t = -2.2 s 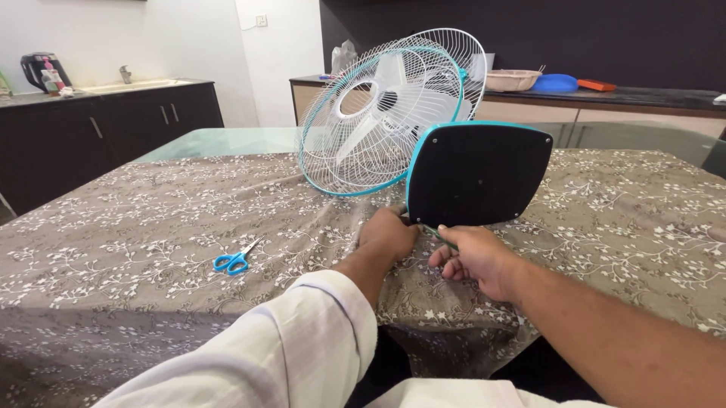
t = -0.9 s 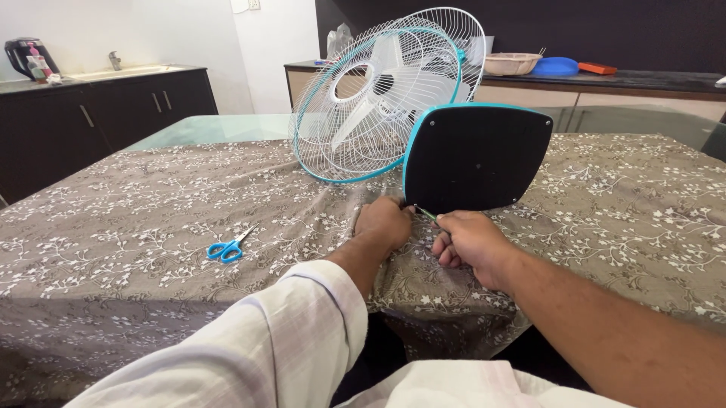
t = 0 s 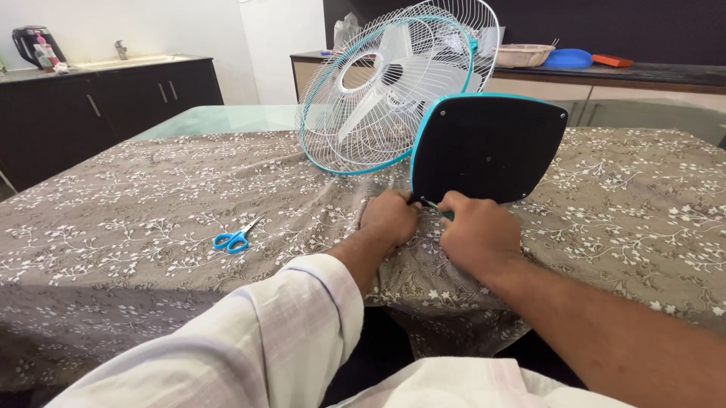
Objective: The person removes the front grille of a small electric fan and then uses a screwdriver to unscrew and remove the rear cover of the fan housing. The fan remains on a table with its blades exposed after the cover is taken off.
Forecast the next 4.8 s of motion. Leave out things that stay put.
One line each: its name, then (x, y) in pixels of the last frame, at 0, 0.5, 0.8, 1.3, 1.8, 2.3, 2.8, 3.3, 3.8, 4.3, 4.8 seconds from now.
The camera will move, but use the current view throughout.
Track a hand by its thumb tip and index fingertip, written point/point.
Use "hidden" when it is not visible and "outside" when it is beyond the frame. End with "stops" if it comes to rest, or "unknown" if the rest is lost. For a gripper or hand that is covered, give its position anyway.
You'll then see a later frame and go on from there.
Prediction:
green-handled screwdriver: (445, 212) (439, 206) (437, 206) (441, 220) (438, 233) (438, 237) (436, 231) (427, 236) (429, 231) stops
left hand: (419, 204)/(416, 206) (421, 206)/(417, 204) (423, 206)/(418, 205) (423, 208)/(419, 200) (418, 201)/(420, 206) (435, 201)/(428, 205) (429, 198)/(424, 207) (426, 202)/(422, 206) (433, 203)/(420, 208) (428, 203)/(422, 205) (434, 206)/(423, 208)
right hand: (442, 221)/(443, 210) (442, 202)/(449, 210) (439, 215)/(444, 212) (448, 213)/(438, 212) (423, 225)/(428, 227) (421, 228)/(430, 222) (435, 224)/(431, 214) (429, 226)/(425, 227) stops

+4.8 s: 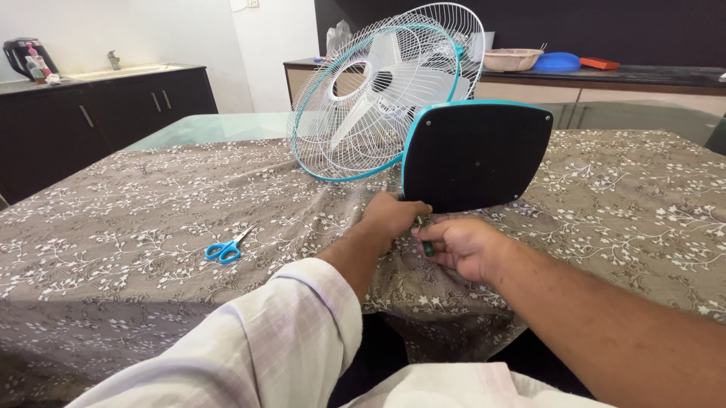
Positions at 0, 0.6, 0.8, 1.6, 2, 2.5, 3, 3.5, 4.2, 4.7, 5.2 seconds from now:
green-handled screwdriver: (425, 240) (423, 242) (422, 239) (420, 245) (407, 242) (391, 196) (395, 199) (395, 199) (405, 199) (390, 181) (397, 222)
left hand: (426, 211)/(416, 213) (419, 211)/(420, 211) (420, 212)/(419, 212) (414, 211)/(414, 201) (408, 209)/(394, 187) (396, 196)/(393, 189) (401, 199)/(402, 195) (400, 199)/(401, 195) (418, 202)/(414, 219) (396, 174)/(409, 185) (335, 171)/(345, 177)
right hand: (417, 230)/(417, 228) (424, 232)/(419, 227) (418, 230)/(423, 223) (416, 236)/(421, 224) (410, 226)/(415, 232) (413, 206)/(415, 219) (415, 207)/(418, 216) (412, 208)/(419, 215) (417, 208)/(412, 209) (402, 228)/(412, 232) (411, 234)/(403, 229)

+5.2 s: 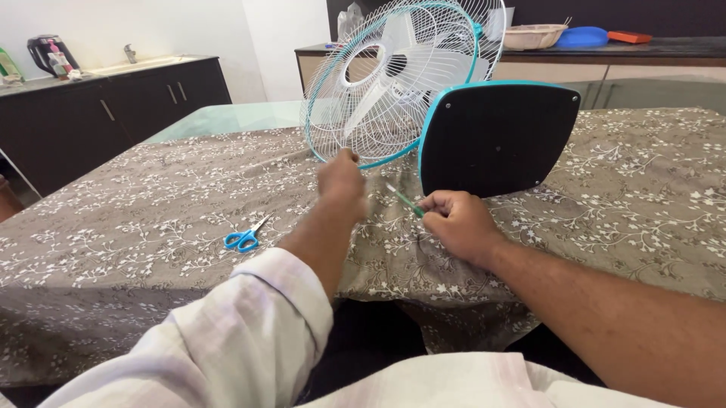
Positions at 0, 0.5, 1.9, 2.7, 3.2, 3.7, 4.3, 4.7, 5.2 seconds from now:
green-handled screwdriver: (413, 206) (444, 199) (472, 128) (460, 120) (467, 133) (454, 120) (464, 122) (458, 121) (463, 136)
left hand: (349, 155)/(359, 161) (335, 195)/(305, 204) (432, 138)/(449, 77) (425, 142)/(450, 81) (422, 142)/(447, 78) (421, 141)/(447, 79) (421, 121)/(420, 95) (455, 102)/(454, 125) (446, 103)/(455, 116)
right hand: (428, 219)/(419, 214) (444, 200)/(435, 199) (472, 118)/(455, 121) (459, 133)/(469, 132) (469, 118)/(454, 128) (457, 127)/(459, 136) (459, 135)/(474, 132) (451, 136)/(471, 129) (475, 123)/(452, 132)

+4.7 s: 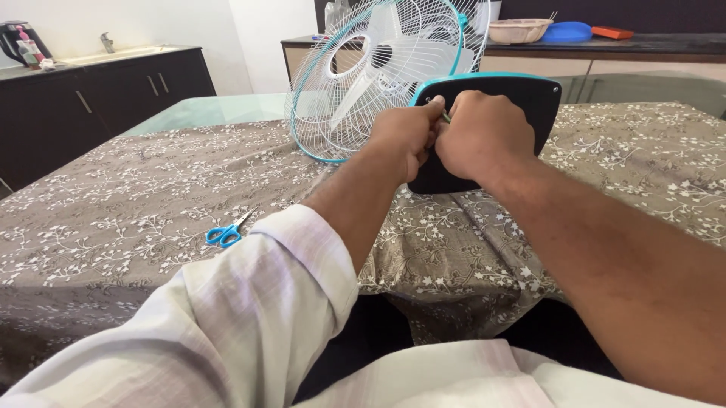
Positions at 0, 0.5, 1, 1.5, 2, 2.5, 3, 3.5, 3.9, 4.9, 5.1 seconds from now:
green-handled screwdriver: (446, 116) (450, 131) (447, 134) (449, 125) (456, 132) (458, 119) (459, 123) (456, 125) (463, 116) (453, 114) (448, 130)
left hand: (443, 97)/(441, 120) (433, 97)/(442, 111) (439, 94)/(439, 119) (431, 99)/(444, 103) (439, 98)/(441, 114) (433, 103)/(448, 101) (436, 101)/(441, 110) (439, 92)/(443, 115) (437, 98)/(455, 98) (428, 101)/(445, 100) (433, 100)/(438, 112)
right hand: (439, 131)/(459, 124) (462, 118)/(440, 127) (440, 118)/(438, 124) (459, 110)/(441, 117) (437, 114)/(443, 122) (462, 101)/(446, 107) (453, 96)/(439, 115) (453, 106)/(448, 117) (478, 100)/(457, 108) (462, 98)/(445, 107) (443, 102)/(441, 120)

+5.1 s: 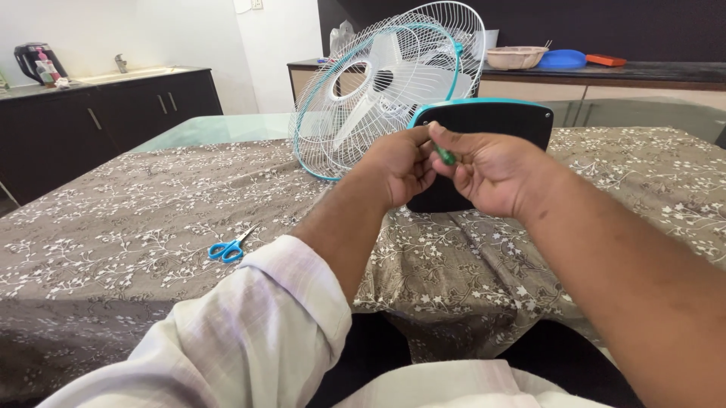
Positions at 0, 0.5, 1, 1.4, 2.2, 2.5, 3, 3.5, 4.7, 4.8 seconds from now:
green-handled screwdriver: (444, 153) (378, 153) (398, 177) (398, 189) (399, 189) (398, 190) (397, 189) (397, 189) (425, 206) (424, 205)
left hand: (429, 124)/(434, 135) (398, 155)/(390, 150) (425, 193)/(414, 174) (417, 194)/(410, 180) (416, 194)/(410, 178) (415, 197)/(410, 179) (414, 195)/(409, 176) (413, 195)/(409, 176) (443, 216)/(433, 223) (439, 218)/(430, 224)
right hand: (439, 127)/(437, 143) (434, 124)/(423, 132) (438, 122)/(425, 124) (433, 116)/(430, 116) (429, 126)/(441, 130) (429, 118)/(436, 127) (430, 120)/(445, 123) (436, 118)/(439, 117) (442, 220)/(447, 214) (441, 219)/(448, 213)

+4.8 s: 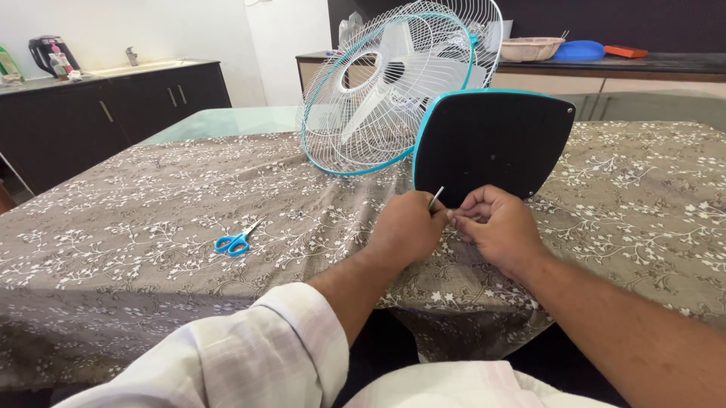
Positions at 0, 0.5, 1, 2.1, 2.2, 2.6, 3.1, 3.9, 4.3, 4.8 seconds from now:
green-handled screwdriver: (433, 201) (317, 193) (316, 191) (539, 188) (554, 186) (579, 145) (583, 132) stops
left hand: (448, 214)/(439, 220) (316, 198)/(310, 199) (323, 195)/(309, 200) (498, 196)/(495, 185) (506, 183)/(505, 159) (488, 157)/(484, 81) (482, 158)/(484, 83) (481, 159)/(484, 84) unknown
right hand: (451, 216)/(458, 210) (453, 218)/(456, 220) (451, 218)/(456, 222) (552, 171)/(529, 189) (570, 165)/(544, 181) (586, 144)/(575, 156) (589, 123)/(577, 137) (582, 128)/(562, 131) (583, 128)/(563, 133) (583, 120)/(576, 136)

